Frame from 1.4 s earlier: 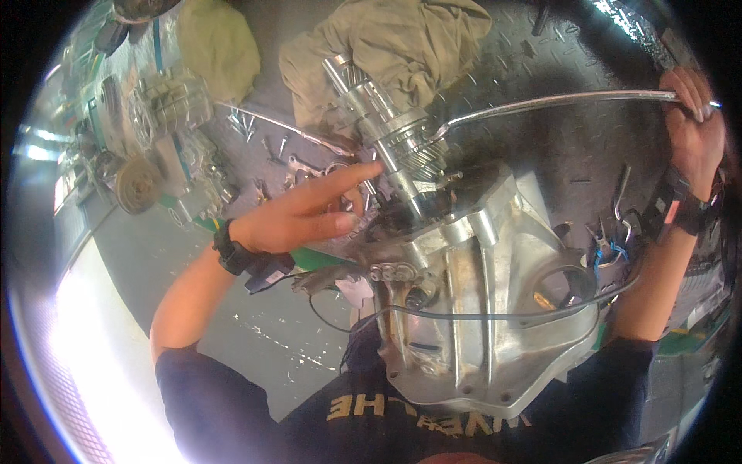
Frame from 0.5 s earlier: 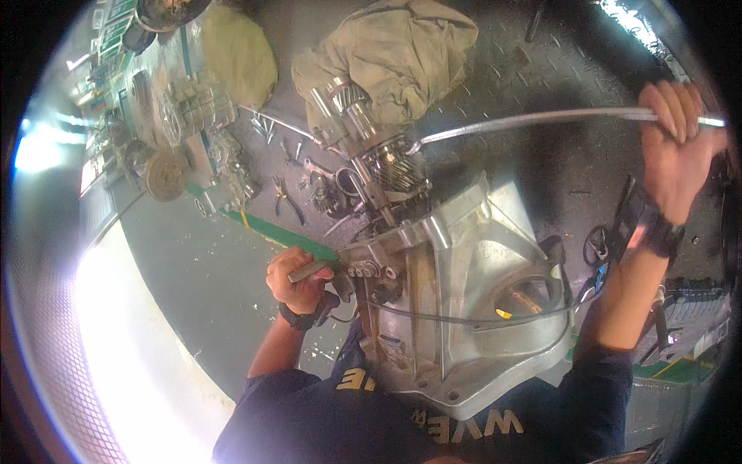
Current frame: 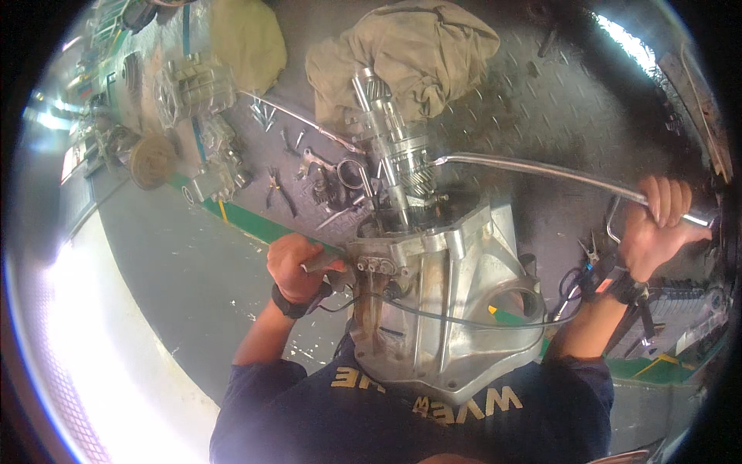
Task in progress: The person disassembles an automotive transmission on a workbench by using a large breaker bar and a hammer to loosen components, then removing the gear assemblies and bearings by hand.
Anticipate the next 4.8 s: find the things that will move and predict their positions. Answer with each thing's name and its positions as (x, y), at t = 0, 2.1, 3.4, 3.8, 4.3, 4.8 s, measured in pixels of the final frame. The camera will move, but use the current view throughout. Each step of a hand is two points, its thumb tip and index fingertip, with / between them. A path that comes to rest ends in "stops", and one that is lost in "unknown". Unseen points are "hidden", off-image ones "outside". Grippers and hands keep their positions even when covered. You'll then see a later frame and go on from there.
long steel pry bar: (574, 175) (582, 354) (462, 258) stops
aluminum transmission housing with gear shafts: (431, 278) (394, 305) (324, 361) stops
large dark-handled screwdriver: (325, 132) (325, 132) (299, 104) (276, 142) (191, 344) (253, 313)
left hand: (348, 269)/(314, 248) (356, 247)/(337, 231) (345, 138)/(349, 115) (310, 168)/(316, 158) (194, 364)/(205, 340) (274, 363)/(277, 331)

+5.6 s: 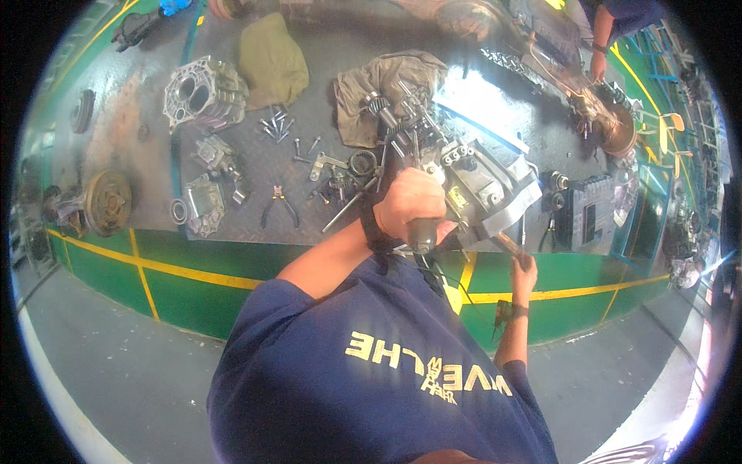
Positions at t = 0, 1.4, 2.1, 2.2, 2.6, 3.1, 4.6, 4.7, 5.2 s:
large dark-handled screwdriver: (420, 197) (435, 207) (439, 214) (436, 214) (438, 215) (439, 212) (405, 206) (397, 198) (406, 182)
ball-peen hammer: (510, 247) (447, 283) (456, 305) (465, 330) (468, 294) (457, 359) (484, 350) (485, 348) (481, 334)
left hand: (447, 221)/(434, 216) (459, 217)/(453, 212) (463, 218)/(454, 211) (460, 217)/(452, 209) (458, 216)/(450, 213) (461, 213)/(451, 208) (446, 218)/(421, 215) (437, 211)/(416, 207) (447, 183)/(430, 189)
right hand: (515, 259)/(521, 257) (408, 290)/(415, 290) (421, 306)/(427, 309) (428, 322)/(431, 326) (428, 308)/(430, 320) (416, 328)/(421, 341) (440, 338)/(443, 349) (440, 335)/(444, 348) (438, 331)/(443, 339)

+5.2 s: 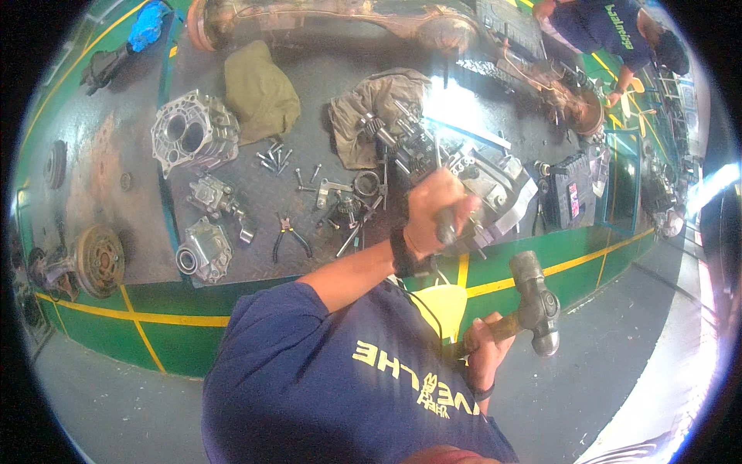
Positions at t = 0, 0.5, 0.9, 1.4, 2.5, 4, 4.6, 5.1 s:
large dark-handled screwdriver: (443, 203) (434, 204) (457, 220) (461, 220) (444, 219) (463, 222) (398, 147) (457, 196)
ball-peen hammer: (519, 317) (524, 312) (521, 302) (524, 307) (521, 301) (511, 373) (514, 371) (521, 353)
left hand: (475, 199)/(460, 205) (467, 199)/(453, 209) (484, 206)/(462, 217) (500, 234)/(473, 234) (478, 217)/(460, 227) (489, 226)/(468, 226) (438, 149)/(435, 153) (488, 193)/(461, 197)
right hand: (477, 324)/(483, 330) (482, 318)/(489, 328) (480, 312)/(486, 320) (483, 313)/(489, 322) (482, 310)/(485, 320) (473, 356)/(479, 363) (471, 356)/(475, 367) (482, 350)/(486, 360)

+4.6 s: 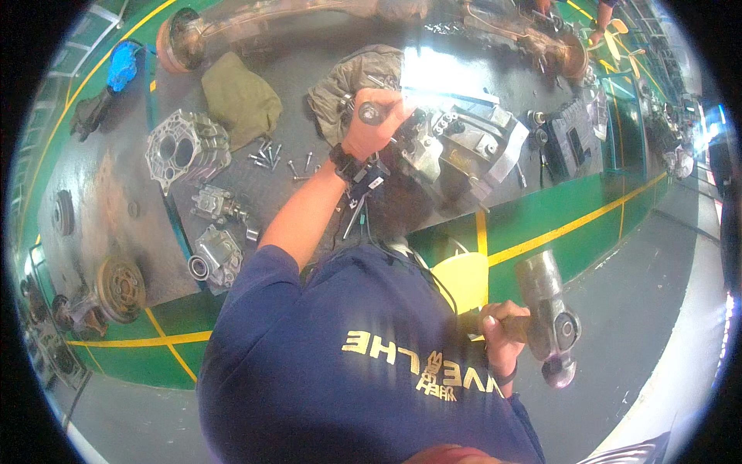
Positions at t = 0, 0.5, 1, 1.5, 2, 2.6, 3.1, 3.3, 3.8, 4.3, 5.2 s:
large dark-handled screwdriver: (371, 114) (440, 149) (461, 159) (480, 169) (481, 165) (474, 169) (467, 158) (476, 158) (481, 158) (478, 157) (472, 160)
ball-peen hammer: (533, 327) (540, 308) (537, 290) (549, 282) (540, 291) (533, 269) (542, 271) (545, 269) (571, 315) (538, 251) (541, 267)
left hand: (411, 107)/(410, 112) (470, 140)/(444, 150) (484, 152)/(471, 156) (494, 166)/(478, 166) (493, 158)/(481, 160) (486, 161)/(474, 164) (485, 155)/(477, 157) (490, 153)/(487, 154) (492, 154)/(490, 152) (490, 153)/(486, 154) (490, 155)/(473, 159)
right hand: (484, 316)/(491, 328) (497, 309)/(504, 320) (490, 287)/(496, 297) (499, 286)/(505, 298) (486, 277)/(493, 289) (487, 272)/(495, 282) (495, 273)/(502, 288) (498, 271)/(505, 287) (502, 282)/(508, 294) (487, 265)/(493, 272) (495, 279)/(503, 292)

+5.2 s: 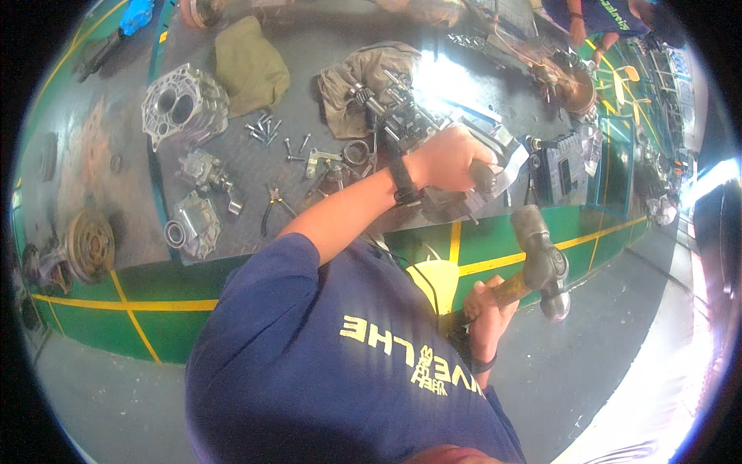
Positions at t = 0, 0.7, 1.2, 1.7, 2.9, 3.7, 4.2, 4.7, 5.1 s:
large dark-handled screwdriver: (477, 171) (479, 180) (474, 172) (471, 168) (477, 168) (474, 172) (459, 178) (486, 183) (514, 141)
ball-peen hammer: (524, 281) (525, 281) (523, 277) (523, 275) (507, 248) (511, 265) (505, 283) (543, 227) (538, 180)
left hand: (495, 168)/(478, 170) (505, 170)/(479, 173) (500, 163)/(477, 165) (499, 156)/(478, 162) (483, 175)/(495, 165) (495, 160)/(484, 161) (481, 169)/(474, 166) (512, 194)/(499, 192) (522, 135)/(515, 138)
right hand: (480, 287)/(486, 299) (479, 289)/(485, 298) (478, 284)/(485, 294) (476, 284)/(484, 291) (461, 271)/(467, 271) (466, 264)/(468, 278) (468, 282)/(473, 291) (512, 234)/(519, 239) (524, 194)/(522, 188)

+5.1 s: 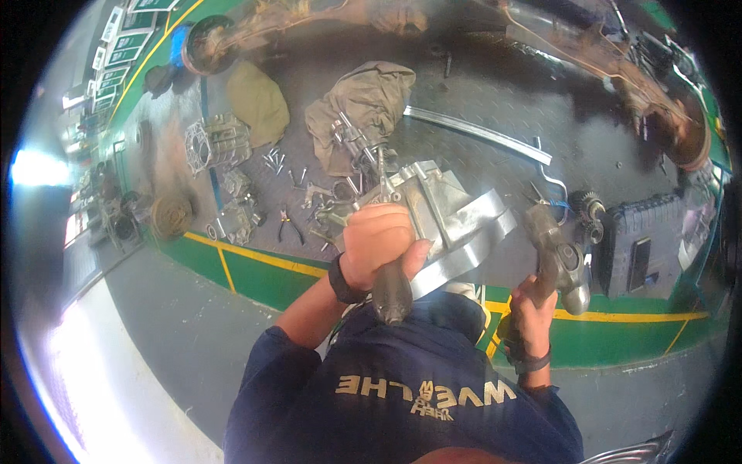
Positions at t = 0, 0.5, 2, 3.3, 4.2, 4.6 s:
large dark-handled screwdriver: (388, 255) (361, 182) (485, 230) (489, 217) (497, 203) (504, 206)
ball-peen hammer: (550, 276) (559, 243) (565, 350) (615, 319) (601, 300) (604, 303)
left hand: (426, 240)/(398, 248) (376, 130)/(369, 168) (507, 211)/(483, 222) (504, 203)/(484, 210) (510, 186)/(494, 197) (514, 194)/(498, 201)
right hand: (512, 293)/(518, 280) (525, 263)/(530, 261) (511, 342)/(516, 338) (577, 320)/(578, 322) (560, 307)/(563, 319) (560, 313)/(561, 316)

